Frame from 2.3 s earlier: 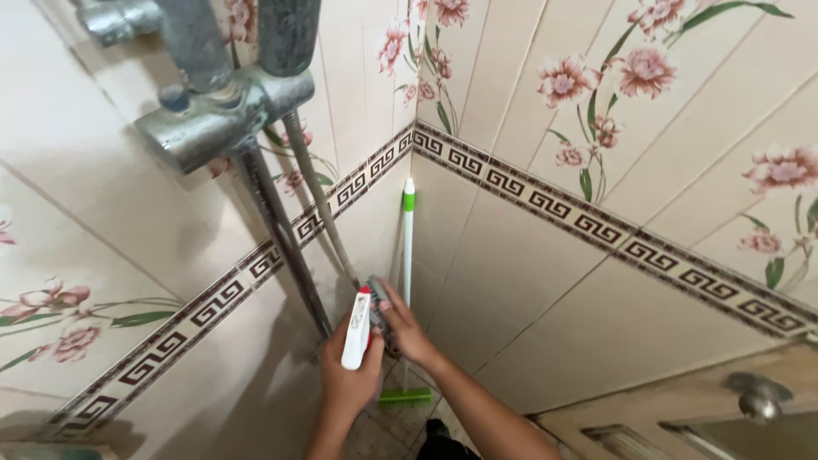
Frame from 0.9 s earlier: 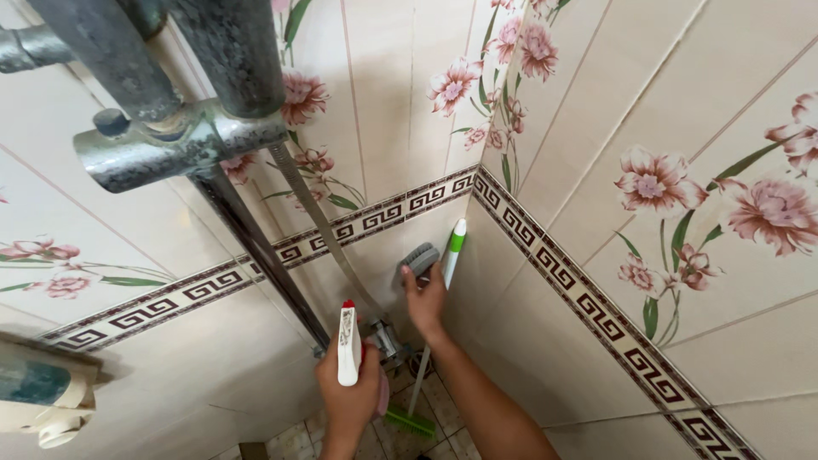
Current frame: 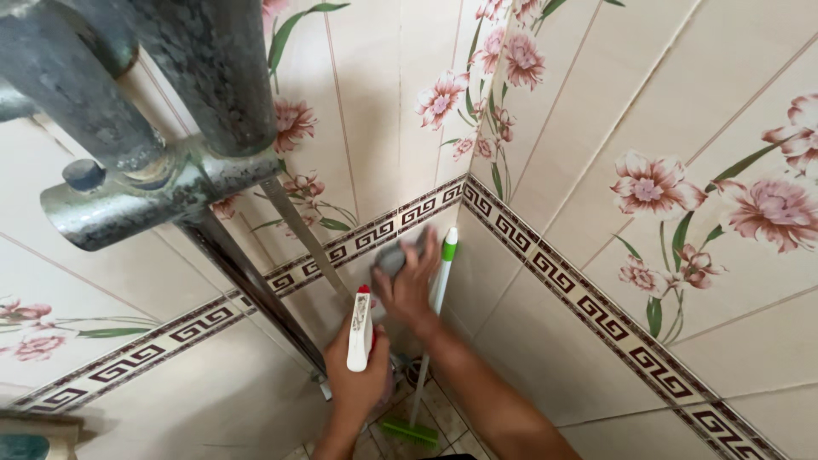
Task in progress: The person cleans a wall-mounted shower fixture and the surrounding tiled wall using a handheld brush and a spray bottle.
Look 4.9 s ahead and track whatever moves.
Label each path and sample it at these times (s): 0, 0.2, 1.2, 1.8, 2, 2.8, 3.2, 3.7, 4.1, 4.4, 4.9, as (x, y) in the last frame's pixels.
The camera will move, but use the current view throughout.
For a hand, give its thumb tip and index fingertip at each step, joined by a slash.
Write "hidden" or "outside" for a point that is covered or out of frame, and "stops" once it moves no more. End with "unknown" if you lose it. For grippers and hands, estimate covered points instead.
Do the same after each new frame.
spray bottle with white and red trigger head: (360, 336) (363, 329) (377, 341) (372, 346) (367, 343) (389, 339) (384, 345) (390, 324) (386, 312) (379, 329) (368, 342)
gray handheld scrub brush: (394, 259) (412, 173) (448, 181) (434, 195) (459, 139) (557, 131) (487, 242) (495, 243) (485, 287) (496, 224) (450, 254)
left hand: (380, 331)/(370, 302) (383, 326)/(373, 294) (399, 335)/(390, 307) (394, 342)/(387, 312) (389, 342)/(381, 310) (411, 341)/(414, 310) (406, 348)/(407, 316) (412, 333)/(419, 302) (403, 320)/(405, 297) (394, 343)/(400, 314) (382, 351)/(389, 321)
right hand: (375, 267)/(405, 237) (391, 189)/(428, 157) (429, 187)/(469, 166) (414, 210)/(465, 182) (442, 158)/(489, 129) (550, 157)/(563, 107) (495, 264)/(475, 225) (480, 255)/(481, 225) (473, 304)/(474, 275) (491, 238)/(480, 206) (454, 272)/(436, 242)

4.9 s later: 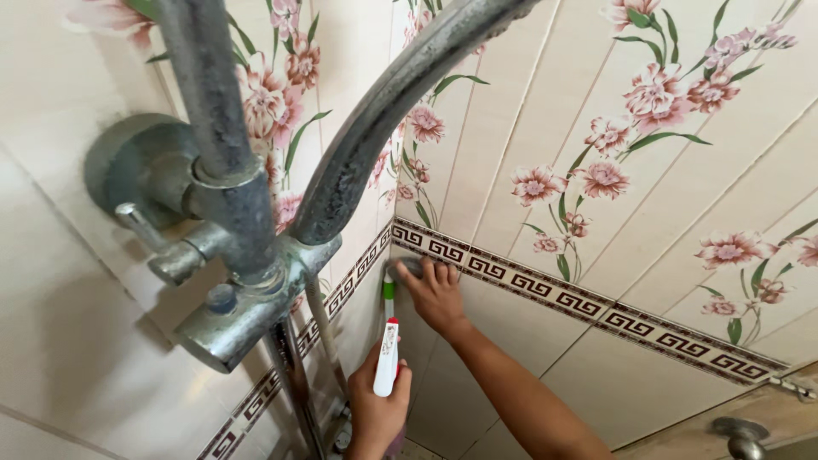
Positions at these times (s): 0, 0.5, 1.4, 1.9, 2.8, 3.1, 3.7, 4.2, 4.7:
spray bottle with white and red trigger head: (386, 363) (397, 356) (438, 373) (428, 372) (436, 363) (419, 371) (402, 395) (404, 402) (406, 395)
gray handheld scrub brush: (410, 268) (444, 206) (457, 331) (450, 217) (440, 308) (437, 221) (422, 305) (411, 280) (406, 289)
left hand: (401, 364)/(395, 337) (414, 356)/(408, 328) (454, 373)/(446, 348) (444, 367)/(431, 348) (451, 364)/(442, 348) (435, 372)/(422, 349) (416, 398)/(406, 368) stops
right hand: (418, 282)/(398, 262) (445, 226)/(442, 199) (463, 347)/(443, 331) (455, 234)/(440, 211) (452, 322)/(431, 303) (443, 240)/(429, 217) (432, 322)/(412, 298) (425, 297)/(396, 278) (418, 303)/(391, 284)

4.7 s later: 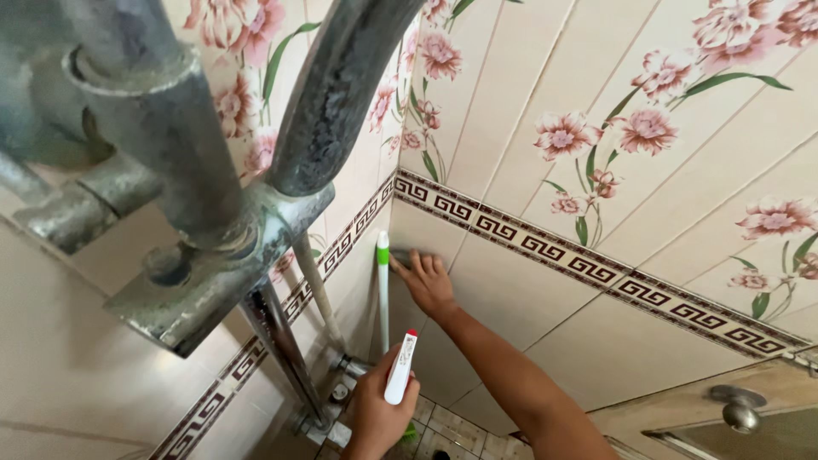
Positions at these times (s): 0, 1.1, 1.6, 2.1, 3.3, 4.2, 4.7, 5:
spray bottle with white and red trigger head: (400, 372) (397, 356) (408, 353) (413, 355) (425, 295) (379, 320) (388, 321) (389, 311)
gray handheld scrub brush: (405, 259) (423, 258) (434, 236) (421, 312) (436, 282) (420, 190) (437, 139) (425, 201)
left hand: (412, 380)/(405, 343) (410, 363)/(402, 328) (419, 357)/(415, 331) (426, 358)/(416, 329) (445, 282)/(438, 252) (402, 317)/(396, 283) (410, 320)/(408, 284) (410, 309)/(410, 273)
right hand: (418, 275)/(390, 253) (434, 275)/(408, 256) (439, 254)/(419, 234) (426, 325)/(410, 309) (453, 300)/(426, 278) (427, 205)/(408, 176) (438, 157)/(433, 121) (435, 224)/(405, 192)

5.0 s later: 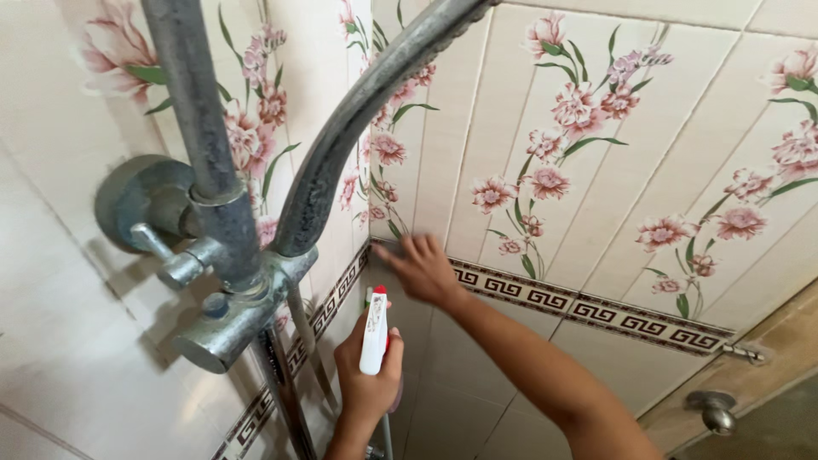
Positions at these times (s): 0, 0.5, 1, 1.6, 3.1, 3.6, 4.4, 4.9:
spray bottle with white and red trigger head: (374, 337) (379, 327) (379, 318) (380, 300) (388, 269) (407, 263) (408, 226) (390, 274)
gray handheld scrub brush: (391, 249) (396, 222) (429, 91) (386, 231) (412, 248) outside (409, 243) outside
left hand: (391, 333)/(387, 304) (396, 319)/(392, 290) (397, 312)/(392, 284) (397, 295)/(392, 266) (409, 264)/(405, 234) (432, 256)/(426, 226) (421, 213)/(411, 190) (405, 263)/(390, 233)
right hand: (403, 267)/(374, 244) (407, 239)/(380, 213) (423, 107)/(420, 71) (396, 257)/(371, 225) (421, 263)/(395, 242) (468, 29)/outside (425, 261)/(399, 239) outside

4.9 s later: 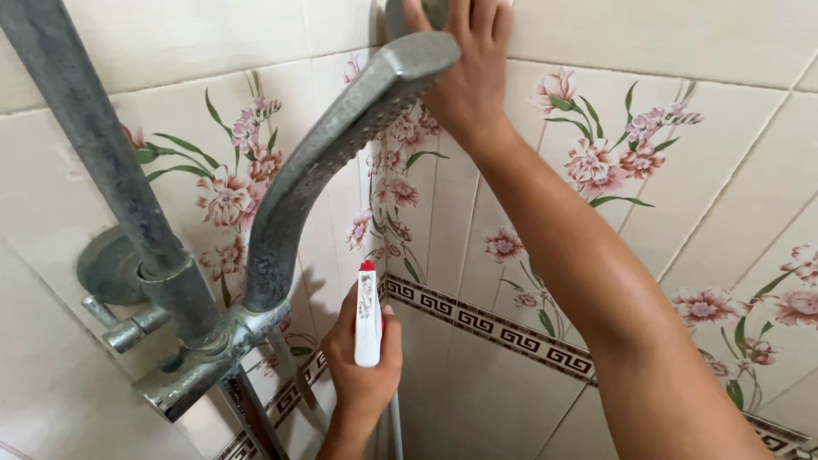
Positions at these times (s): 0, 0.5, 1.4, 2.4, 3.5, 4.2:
spray bottle with white and red trigger head: (368, 321) (371, 312) (368, 308) (367, 347) (413, 333) (415, 262)
gray handheld scrub brush: (417, 14) (402, 209) hidden (549, 91) (458, 251) (507, 96)
left hand: (385, 311)/(373, 279) (388, 306)/(375, 271) (387, 300)/(379, 275) (387, 344)/(381, 309) (432, 328)/(427, 302) (438, 256)/(430, 225)
right hand: (425, 43)/outside (421, 221)/(390, 188) (422, 169)/(395, 144) (505, 108)/(517, 89) (465, 274)/(440, 249) (491, 116)/(489, 79)

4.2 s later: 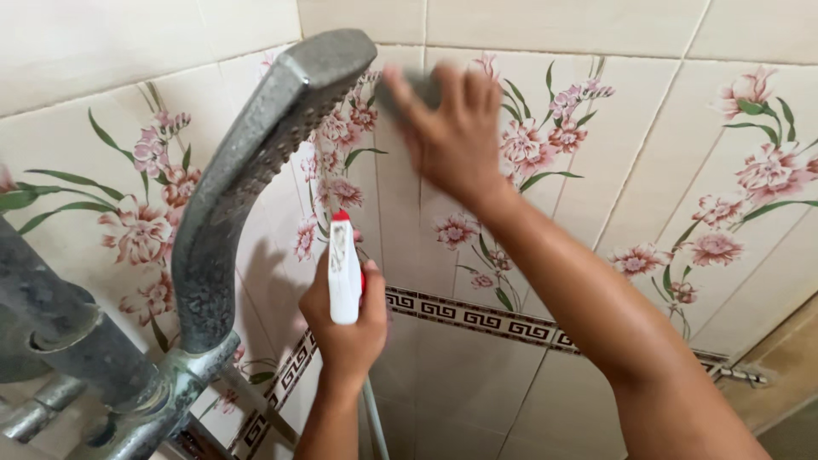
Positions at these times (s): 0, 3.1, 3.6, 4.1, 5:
spray bottle with white and red trigger head: (344, 275) (300, 246) (298, 175) (264, 51) (232, 19)
gray handheld scrub brush: (412, 92) outside outside outside outside
left hand: (367, 264)/(354, 234) (320, 243)/(303, 206) (319, 154)/(314, 153) (311, 93)/(299, 79) (287, 79)/(265, 61)
right hand: (400, 113)/(390, 76) outside (286, 2)/outside outside outside

